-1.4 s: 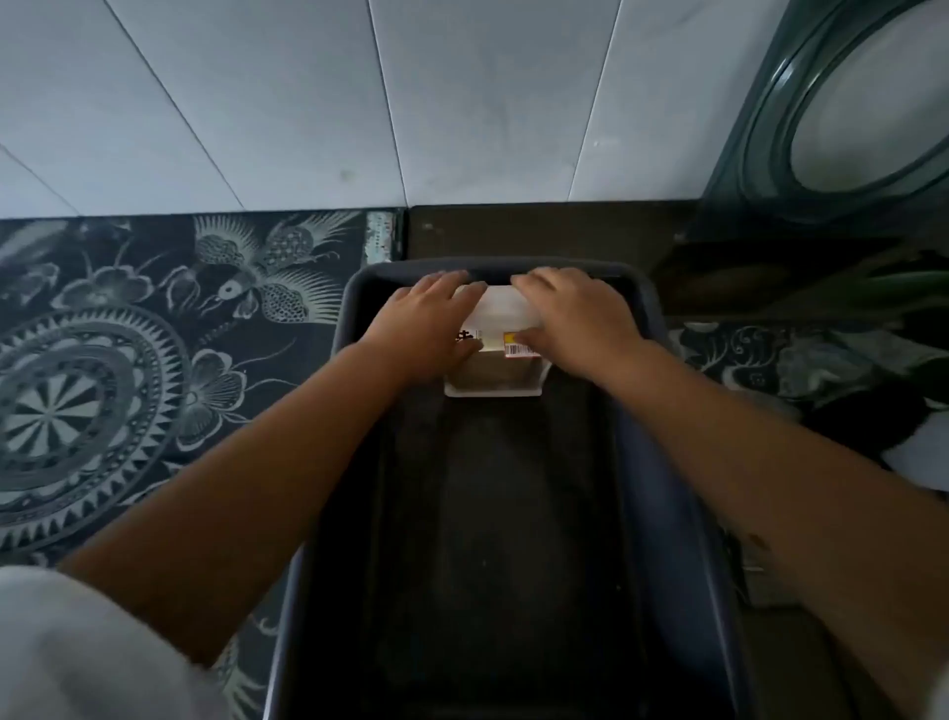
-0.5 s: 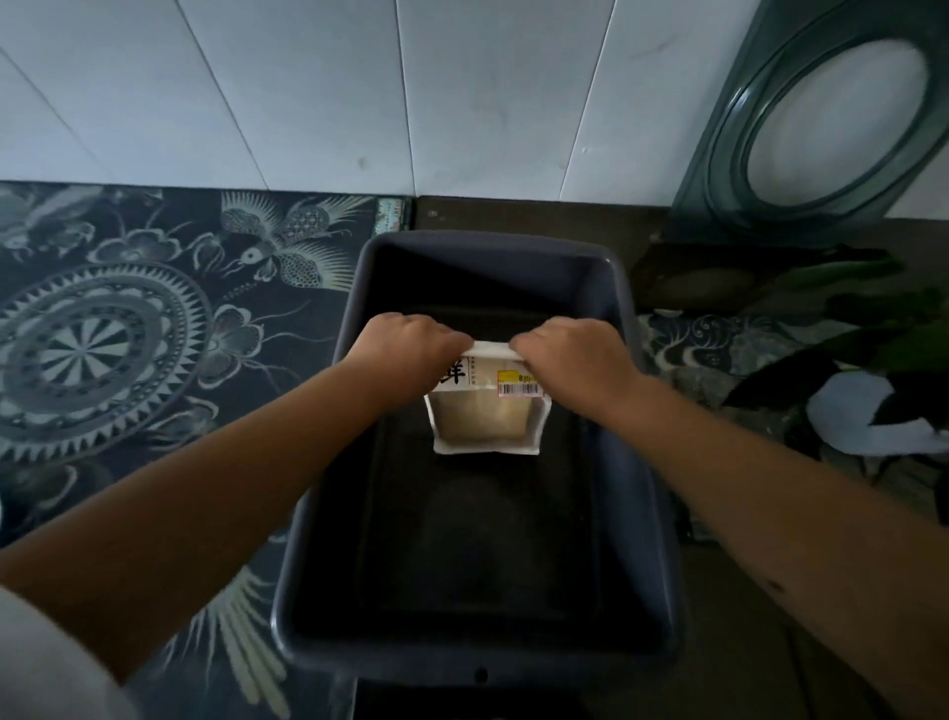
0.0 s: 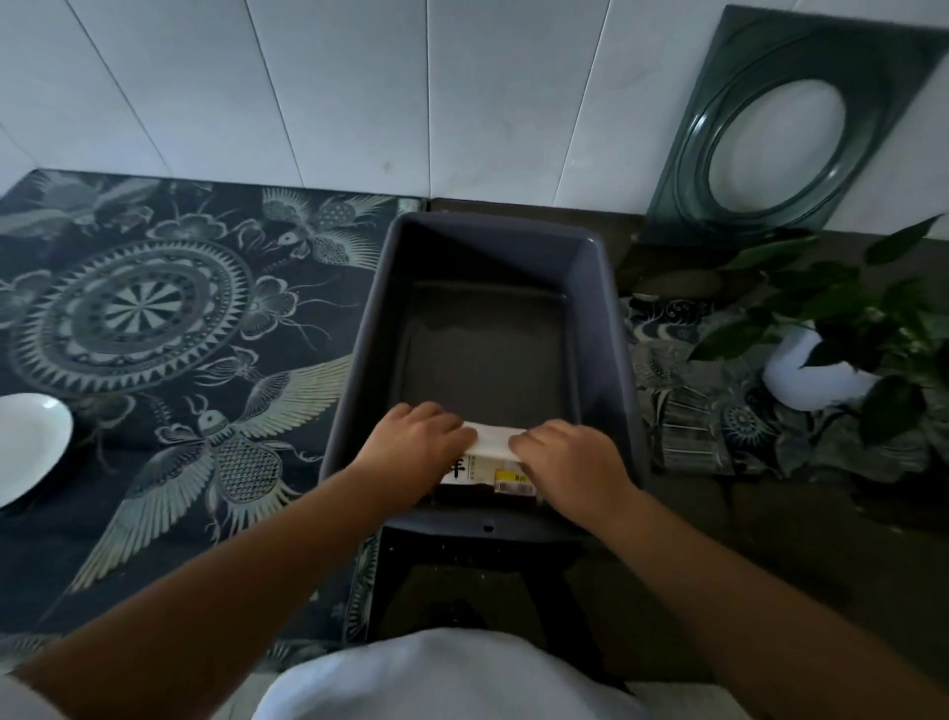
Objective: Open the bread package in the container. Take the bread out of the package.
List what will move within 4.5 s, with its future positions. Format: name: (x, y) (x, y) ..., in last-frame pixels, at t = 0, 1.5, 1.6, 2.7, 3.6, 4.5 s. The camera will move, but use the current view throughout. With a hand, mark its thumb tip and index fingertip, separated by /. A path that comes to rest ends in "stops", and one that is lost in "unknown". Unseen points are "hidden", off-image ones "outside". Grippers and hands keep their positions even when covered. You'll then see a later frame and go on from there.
white paper bread bag: (486, 462) (489, 473) (490, 472) (489, 474) (486, 445) (488, 434)
left hand: (449, 461)/(469, 435) (452, 450)/(458, 432) (453, 458)/(462, 431) (467, 435)/(466, 433) (449, 488)/(463, 484) (434, 479)/(435, 437)
right hand: (523, 458)/(517, 449) (531, 442)/(528, 446) (532, 440)/(528, 449) (526, 440)/(529, 454) (494, 394)/(500, 391) (563, 464)/(561, 438)

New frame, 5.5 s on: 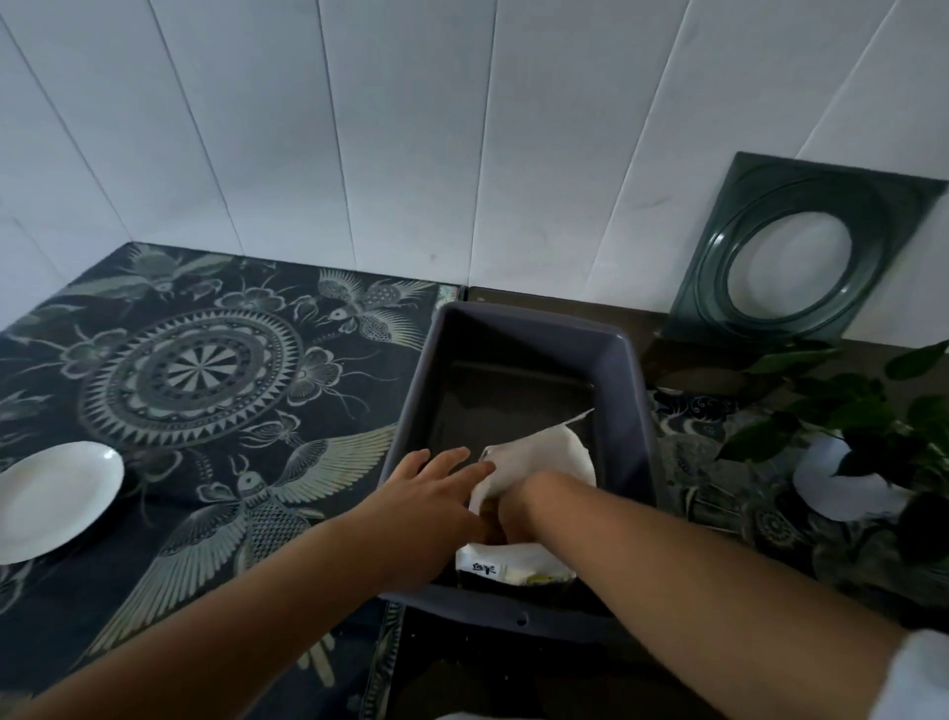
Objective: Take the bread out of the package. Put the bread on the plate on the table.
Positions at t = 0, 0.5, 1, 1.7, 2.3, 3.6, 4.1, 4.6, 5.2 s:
white paper bread bag: (526, 508) (540, 518) (551, 521) (546, 560) (546, 560) (546, 560) hidden hidden hidden
stack of bread slices: hidden hidden hidden (603, 452) (590, 557) outside hidden hidden hidden
left hand: (454, 540)/(496, 534) (503, 548)/(502, 513) (522, 533)/(525, 459) (574, 496)/(572, 419) (573, 533)/(571, 509) outside unknown
right hand: (506, 523)/(506, 515) (487, 520)/(489, 515) (509, 538)/(511, 525) (601, 461)/(590, 419) (614, 578)/(598, 524) outside unknown

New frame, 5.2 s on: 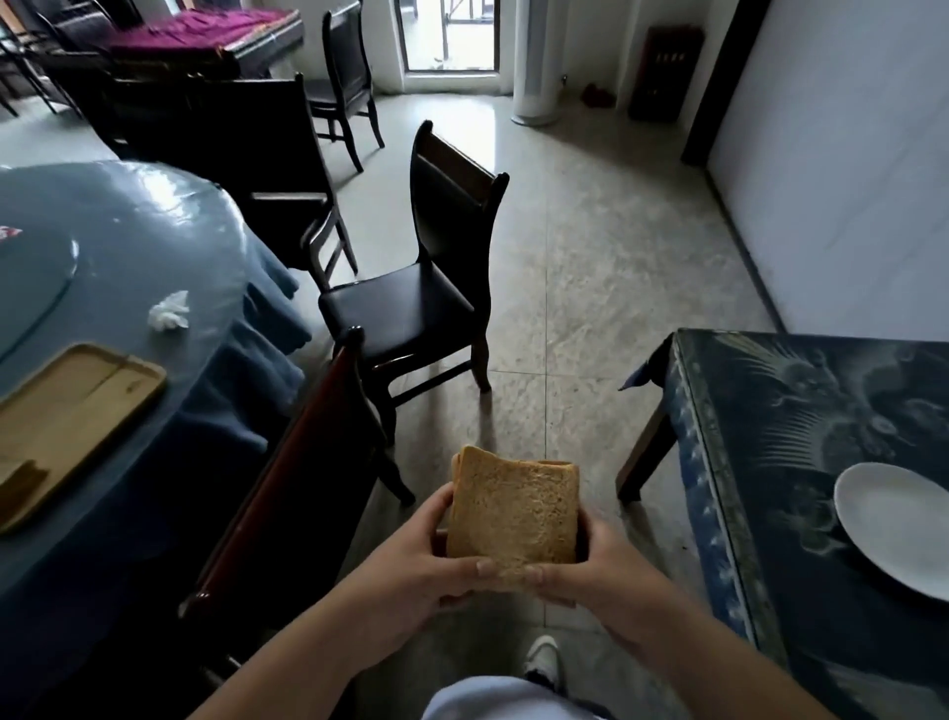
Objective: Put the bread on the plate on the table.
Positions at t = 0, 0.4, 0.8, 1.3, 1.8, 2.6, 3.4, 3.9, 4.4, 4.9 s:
stack of bread slices: (513, 515) (561, 400) (602, 314) (719, 348) (854, 444) (945, 512) outside outside outside outside
left hand: (499, 582)/(481, 486) (554, 441)/(534, 382) (578, 332)/(588, 303) (676, 344)/(726, 328) (803, 429)/(862, 422) (922, 480)/(942, 483) (942, 494)/outside (943, 503)/(947, 488) (931, 500)/(941, 489) (923, 496)/(932, 486)
right hand: (512, 588)/(524, 510) (564, 446)/(567, 408) (590, 336)/(613, 331) (682, 359)/(725, 373) (820, 428)/(875, 476) (906, 509)/outside (930, 521)/outside (938, 505)/outside (933, 506)/outside (909, 509)/outside

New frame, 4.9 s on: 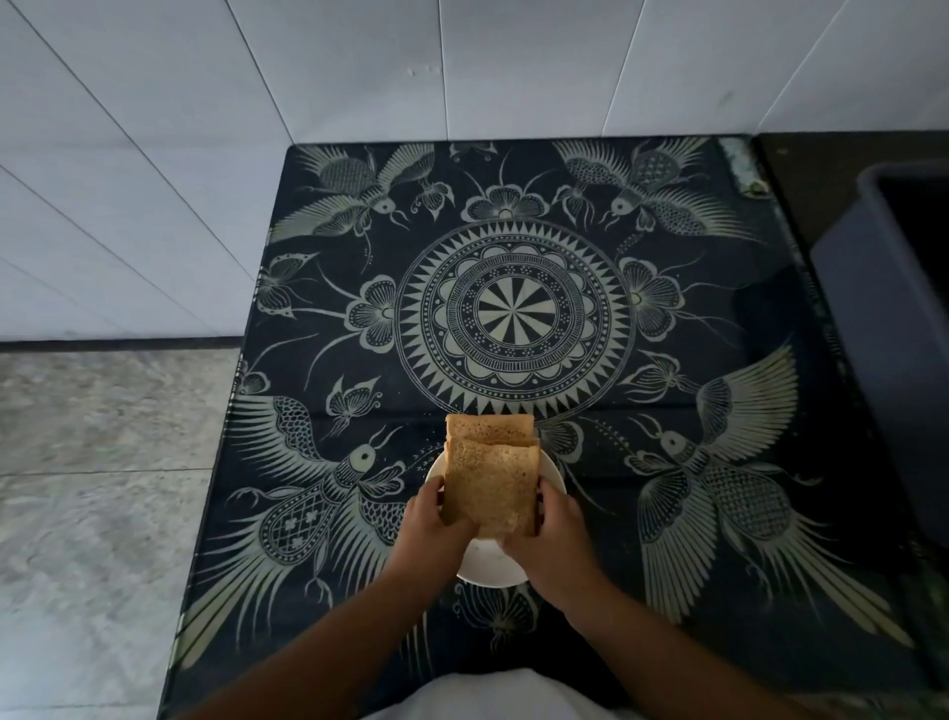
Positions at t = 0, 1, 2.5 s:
stack of bread slices: (491, 480) (493, 502) (492, 512)
left hand: (481, 517)/(454, 473) (477, 568)/(466, 526) (476, 557)/(472, 499)
right hand: (493, 529)/(524, 472) (492, 562)/(525, 509) (482, 546)/(517, 479)

